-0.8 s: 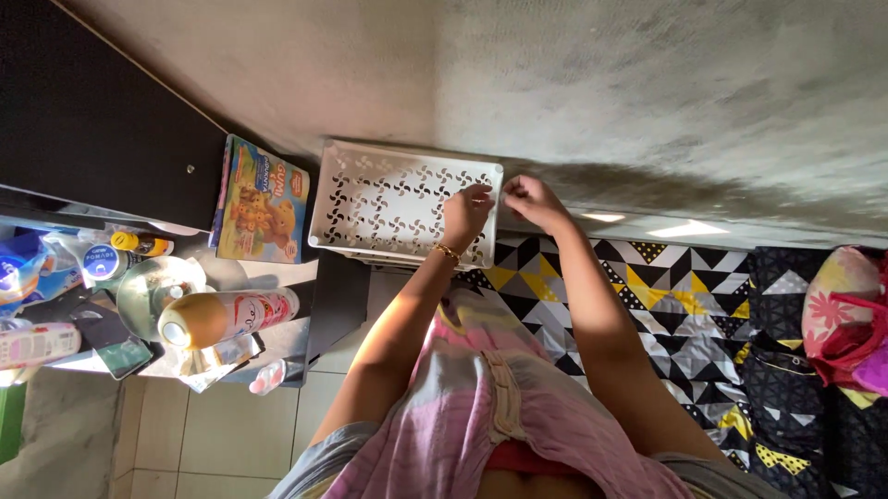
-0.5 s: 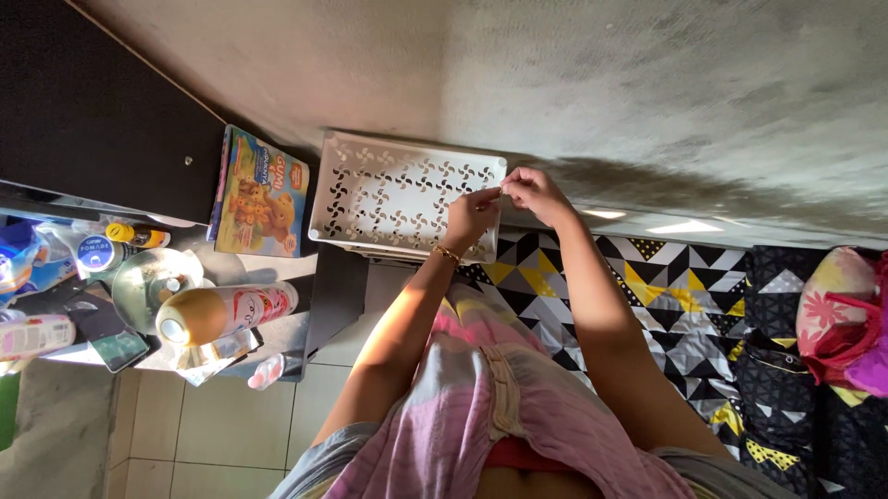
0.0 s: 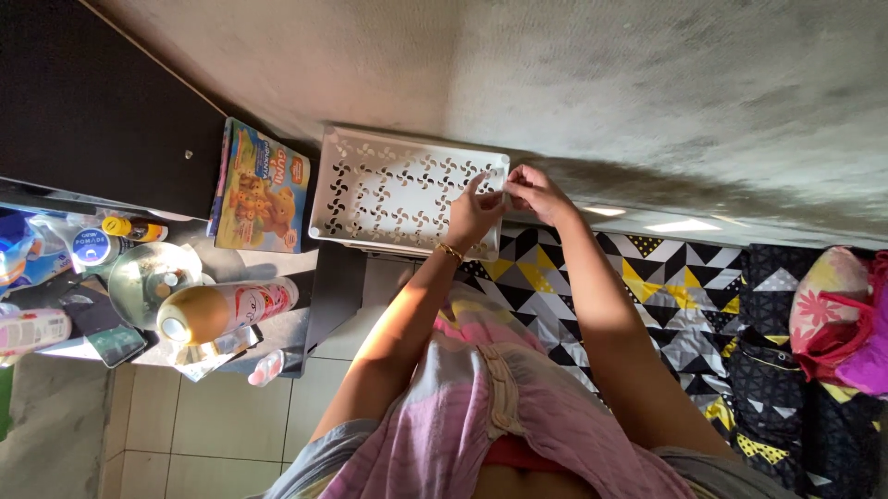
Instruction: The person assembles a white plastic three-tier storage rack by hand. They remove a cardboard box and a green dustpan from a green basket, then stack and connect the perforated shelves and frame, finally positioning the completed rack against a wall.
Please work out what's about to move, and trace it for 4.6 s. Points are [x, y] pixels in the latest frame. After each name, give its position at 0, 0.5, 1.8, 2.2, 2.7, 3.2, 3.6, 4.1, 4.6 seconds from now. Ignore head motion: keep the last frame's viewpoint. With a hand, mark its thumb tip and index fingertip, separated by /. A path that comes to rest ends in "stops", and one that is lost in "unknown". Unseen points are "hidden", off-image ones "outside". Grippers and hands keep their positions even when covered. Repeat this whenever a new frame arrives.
white plastic storage rack: [408, 195] [408, 195] [408, 195] [408, 195] [408, 195] [408, 195] [408, 195] [505, 221] [420, 251]
left hand: [505, 204]/[492, 178] [492, 196]/[490, 178] [521, 222]/[533, 216] [512, 237]/[529, 223] [520, 219]/[521, 213] [520, 217]/[519, 207] [499, 208]/[491, 183] [381, 192]/[377, 174] [370, 188]/[358, 173]
right hand: [501, 183]/[507, 182] [533, 204]/[529, 193] [535, 200]/[532, 193] [532, 201]/[525, 200] [523, 200]/[527, 192] [524, 200]/[525, 195] [531, 202]/[528, 193] [555, 192]/[555, 189] [543, 185]/[555, 186]

